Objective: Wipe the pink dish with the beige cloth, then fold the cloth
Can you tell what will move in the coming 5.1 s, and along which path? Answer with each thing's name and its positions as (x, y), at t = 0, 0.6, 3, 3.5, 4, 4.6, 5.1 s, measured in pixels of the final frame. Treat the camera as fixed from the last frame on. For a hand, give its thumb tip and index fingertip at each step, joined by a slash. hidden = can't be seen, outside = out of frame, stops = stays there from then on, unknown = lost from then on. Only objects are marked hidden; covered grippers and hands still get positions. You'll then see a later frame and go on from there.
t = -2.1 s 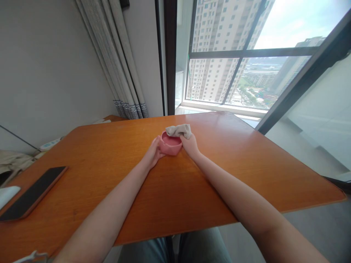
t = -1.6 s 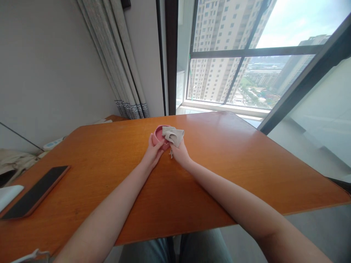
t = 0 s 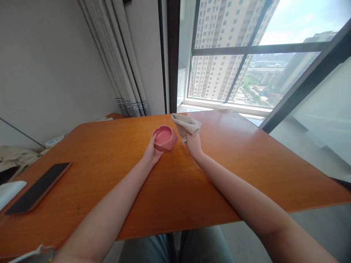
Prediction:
beige cloth: (186, 125) (180, 128) hidden (179, 128) (175, 143) (175, 142) (178, 138)
right hand: (184, 130)/(180, 129) (175, 133)/(173, 130) unknown

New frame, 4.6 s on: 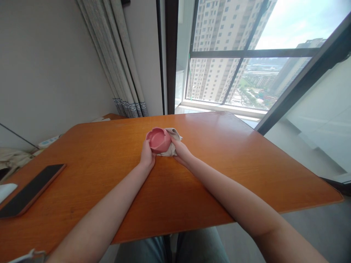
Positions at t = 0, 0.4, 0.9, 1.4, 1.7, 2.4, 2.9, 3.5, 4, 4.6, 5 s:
pink dish: (159, 140) (161, 141) (163, 144) (164, 144) (160, 139) (155, 138) (182, 134) (204, 133) stops
beige cloth: (172, 143) (175, 139) (176, 134) (177, 137) (174, 141) (168, 152) (170, 150) (170, 150) (170, 150) (163, 148) (164, 150)
left hand: (151, 139)/(153, 136) (152, 138)/(153, 136) (155, 139)/(156, 136) (156, 138)/(157, 137) (152, 136)/(153, 133) (148, 137)/(150, 134) (168, 142)/(170, 138) (176, 160)/(177, 159) (168, 147)/(169, 147) (128, 139)/(129, 139) (148, 143)/(147, 141)
right hand: (171, 135)/(167, 135) (172, 134)/(169, 134) (174, 134)/(172, 134) (174, 133)/(171, 134) (172, 134)/(169, 135) (171, 138)/(176, 145) (191, 129)/(188, 125) (212, 128)/(209, 128) (199, 125)/(197, 122) (178, 149)/(177, 144) (171, 149)/(174, 141)

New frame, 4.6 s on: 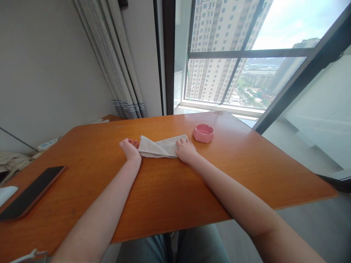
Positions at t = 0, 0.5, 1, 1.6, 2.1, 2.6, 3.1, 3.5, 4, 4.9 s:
beige cloth: (163, 148) (164, 150) (163, 150) (166, 150) (167, 153) (164, 155) (166, 149) (164, 149) (160, 142) (162, 148)
left hand: (128, 139)/(129, 140) (148, 143)/(147, 141) (141, 141)/(140, 141) (160, 147)/(161, 148) (153, 143)/(154, 146) (153, 146)/(156, 144) (150, 145)/(144, 149) (146, 145)/(143, 147) (144, 137)/(136, 127) (168, 147)/(169, 145)
right hand: (178, 149)/(177, 144) (171, 149)/(174, 141) (170, 149)/(172, 142) (181, 141)/(180, 139) (182, 137)/(181, 140) (169, 145)/(169, 138) (171, 145)/(175, 136) (173, 147)/(181, 139) (170, 149)/(179, 141) (171, 150)/(172, 146)

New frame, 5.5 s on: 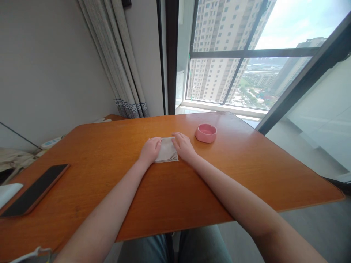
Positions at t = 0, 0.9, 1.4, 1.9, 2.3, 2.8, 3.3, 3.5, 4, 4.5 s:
pink dish: (206, 134) (206, 134) (206, 134) (206, 134) (206, 134) (206, 134) (206, 134) (206, 134) (206, 132) (182, 133)
beige cloth: (166, 150) (194, 157) (214, 156) (221, 156) stops
left hand: (162, 143)/(164, 141) (165, 149)/(163, 142) (165, 150)/(164, 143) (165, 151)/(166, 144) (169, 155)/(174, 151) (168, 155)/(173, 151) (169, 154)/(174, 149) (169, 153)/(172, 146) (170, 153)/(172, 151) (168, 150)/(171, 142)
right hand: (173, 140)/(171, 136) (206, 164)/(207, 163) (218, 157)/(216, 158) (169, 147)/(163, 139) (168, 150)/(162, 145) (168, 149)/(162, 145) (167, 148)/(164, 142) (176, 138)/(176, 129) (201, 138)/(206, 136) (181, 141)/(183, 140)

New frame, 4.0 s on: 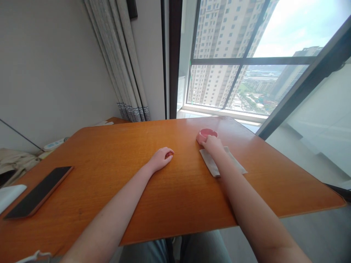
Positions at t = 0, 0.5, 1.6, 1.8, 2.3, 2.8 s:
pink dish: (207, 137) (185, 138) (110, 144) stops
beige cloth: (223, 161) (223, 161) (223, 161) (223, 161) (210, 163) (182, 161)
left hand: (172, 156)/(174, 155) (171, 153)/(174, 145) (122, 147)/(116, 142) (122, 147)/(117, 143) (121, 147)/(116, 144) (183, 180)/(185, 168)
right hand: (202, 142)/(207, 140) (183, 145)/(185, 144) (174, 151)/(172, 141) (186, 145)/(182, 140) (200, 156)/(199, 154) (189, 135)/(188, 136)

